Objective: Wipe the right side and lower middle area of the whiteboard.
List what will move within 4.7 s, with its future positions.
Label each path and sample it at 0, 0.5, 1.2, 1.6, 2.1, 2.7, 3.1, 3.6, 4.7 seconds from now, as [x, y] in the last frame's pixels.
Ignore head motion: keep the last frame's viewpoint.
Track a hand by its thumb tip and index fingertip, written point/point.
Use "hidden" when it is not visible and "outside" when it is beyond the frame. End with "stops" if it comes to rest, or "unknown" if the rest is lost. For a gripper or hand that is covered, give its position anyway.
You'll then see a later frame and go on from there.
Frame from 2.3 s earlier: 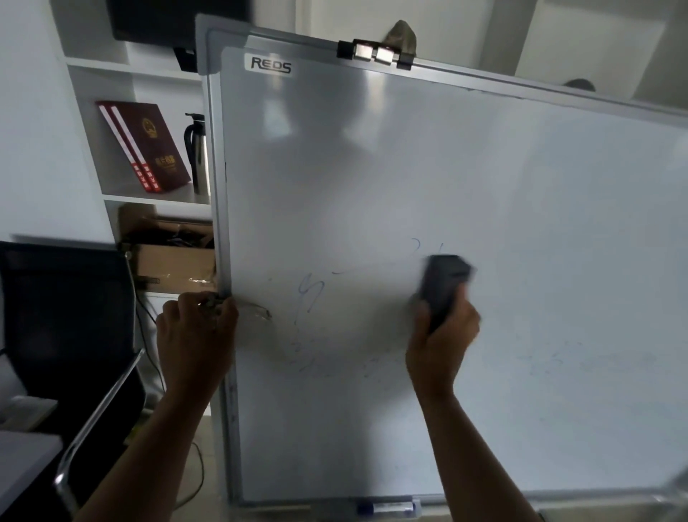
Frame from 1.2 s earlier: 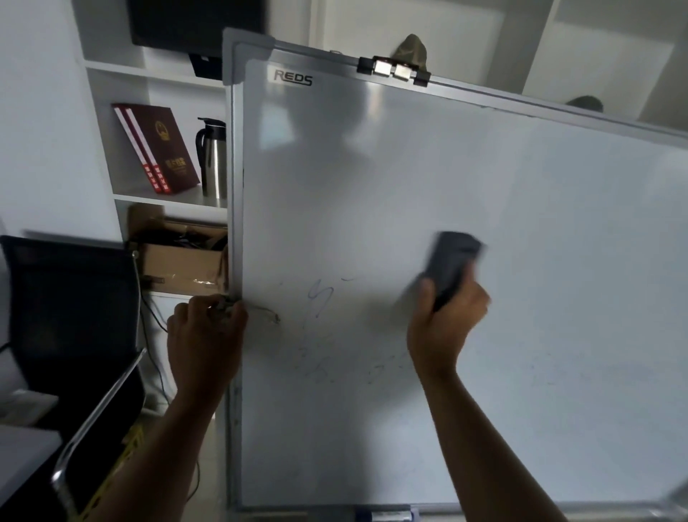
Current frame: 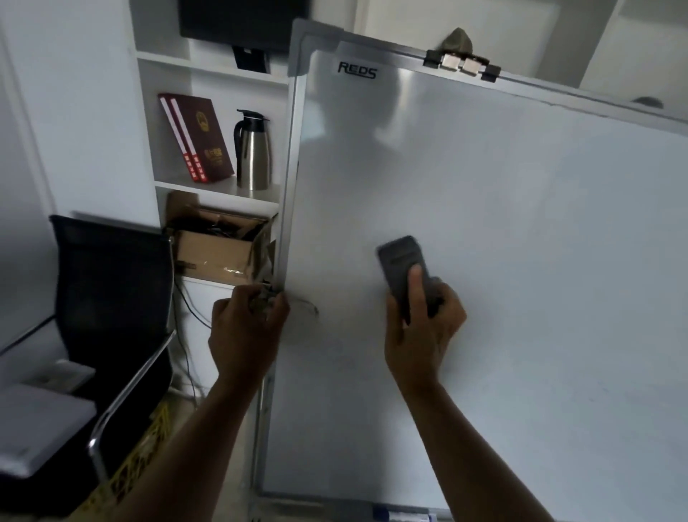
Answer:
dark grey whiteboard eraser: [409, 278] [358, 273] [344, 342] [400, 331] [363, 334] [345, 399] [368, 438] [369, 295] [373, 340]
left hand: [283, 295]/[263, 287] [283, 296]/[264, 290] [281, 296]/[265, 289] [282, 295]/[265, 288] [283, 295]/[266, 289] [284, 302]/[265, 288] [281, 308]/[268, 292] [279, 308]/[268, 293] [297, 294]/[273, 289]
right hand: [391, 294]/[408, 265] [360, 287]/[354, 260] [357, 344]/[341, 323] [378, 347]/[398, 323] [361, 354]/[357, 327] [338, 424]/[360, 381] [355, 440]/[362, 440] [345, 308]/[381, 292] [356, 350]/[387, 338]

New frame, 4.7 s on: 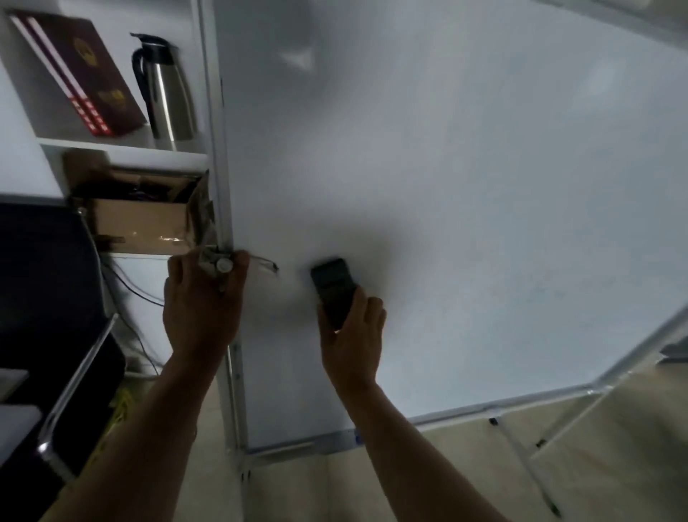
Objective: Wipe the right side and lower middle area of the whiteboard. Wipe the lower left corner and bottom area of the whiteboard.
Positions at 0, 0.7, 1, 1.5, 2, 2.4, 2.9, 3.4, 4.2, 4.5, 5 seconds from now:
dark grey whiteboard eraser: [337, 293] [335, 341] [321, 315] [290, 352] [297, 315] [294, 371] [302, 386] [296, 389] [300, 401] [311, 412] [309, 422]
left hand: [242, 255]/[213, 253] [246, 255]/[220, 252] [248, 275]/[202, 254] [220, 323]/[240, 327] [234, 342]/[252, 349] [240, 353]/[252, 361] [242, 356]/[255, 363] [242, 359]/[248, 376] [237, 358]/[251, 365] [283, 415]/[269, 409] [310, 422]/[310, 415]
right hand: [320, 306]/[351, 288] [313, 349]/[340, 344] [295, 333]/[327, 320] [302, 358]/[285, 335] [301, 321]/[303, 302] [302, 367]/[289, 358] [309, 378]/[299, 369] [302, 391]/[293, 380] [301, 413]/[305, 392] [307, 423]/[319, 407] [327, 445]/[332, 430]

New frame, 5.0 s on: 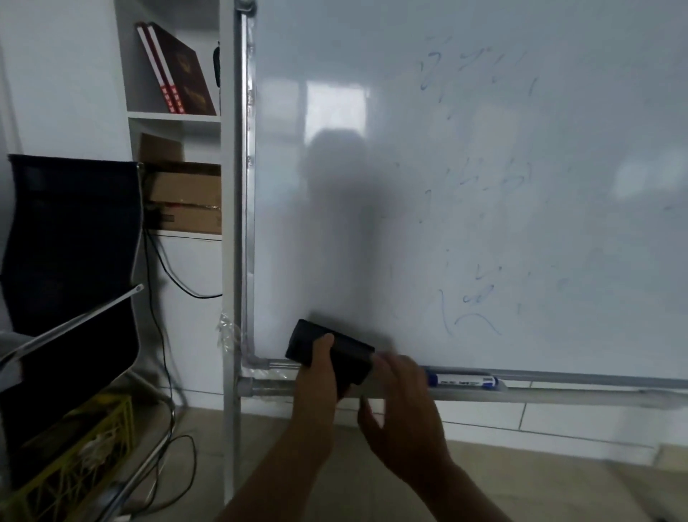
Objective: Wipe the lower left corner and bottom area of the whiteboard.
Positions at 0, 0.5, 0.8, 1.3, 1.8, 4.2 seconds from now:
dark grey whiteboard eraser: [330, 352] [337, 343] [331, 332] [305, 325] [294, 325] [370, 293]
left hand: [331, 341]/[334, 349] [343, 331]/[327, 335] [336, 321]/[316, 328] [305, 313]/[295, 321] [298, 310]/[289, 325] [395, 292]/[354, 279]
right hand: [360, 399]/[370, 361] [487, 373]/[475, 382] [479, 397]/[463, 402] [458, 401]/[446, 400] [514, 431]/[480, 424] [503, 420]/[499, 424]

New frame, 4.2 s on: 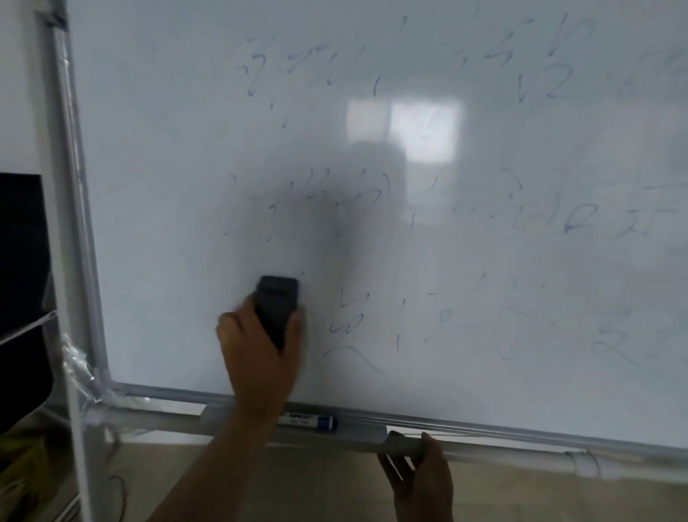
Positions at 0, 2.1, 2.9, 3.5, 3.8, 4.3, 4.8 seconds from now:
dark grey whiteboard eraser: [275, 314] hidden [283, 334] [188, 295] [291, 348] [296, 338] [366, 390]

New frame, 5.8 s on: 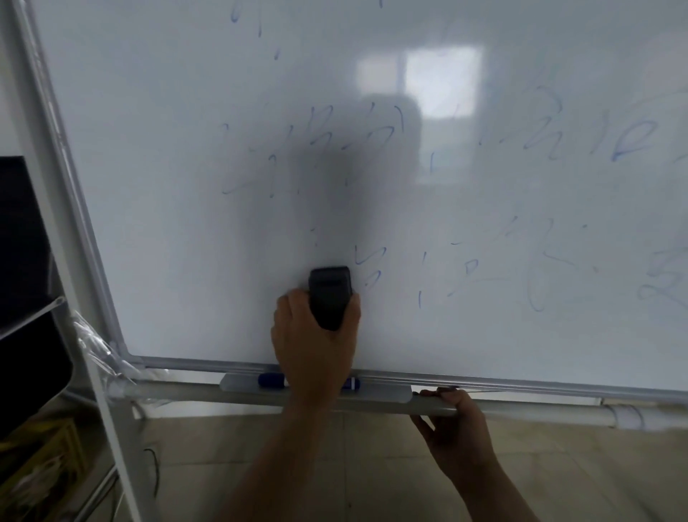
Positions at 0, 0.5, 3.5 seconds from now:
dark grey whiteboard eraser: [330, 307] [324, 291] hidden
left hand: [354, 297]/[318, 298] [345, 277]/[313, 282] unknown

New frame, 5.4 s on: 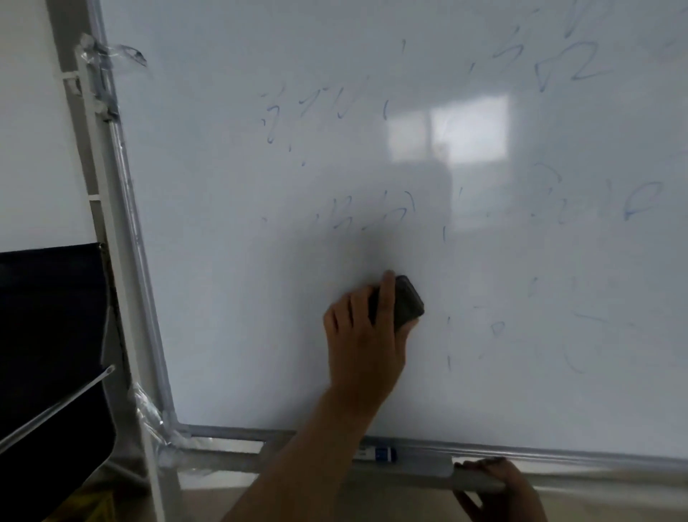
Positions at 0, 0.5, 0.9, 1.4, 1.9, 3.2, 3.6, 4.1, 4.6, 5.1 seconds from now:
dark grey whiteboard eraser: hidden [434, 326] [438, 345] [426, 327] [448, 326] [522, 425] [630, 443] [550, 301] [531, 324] [586, 333]

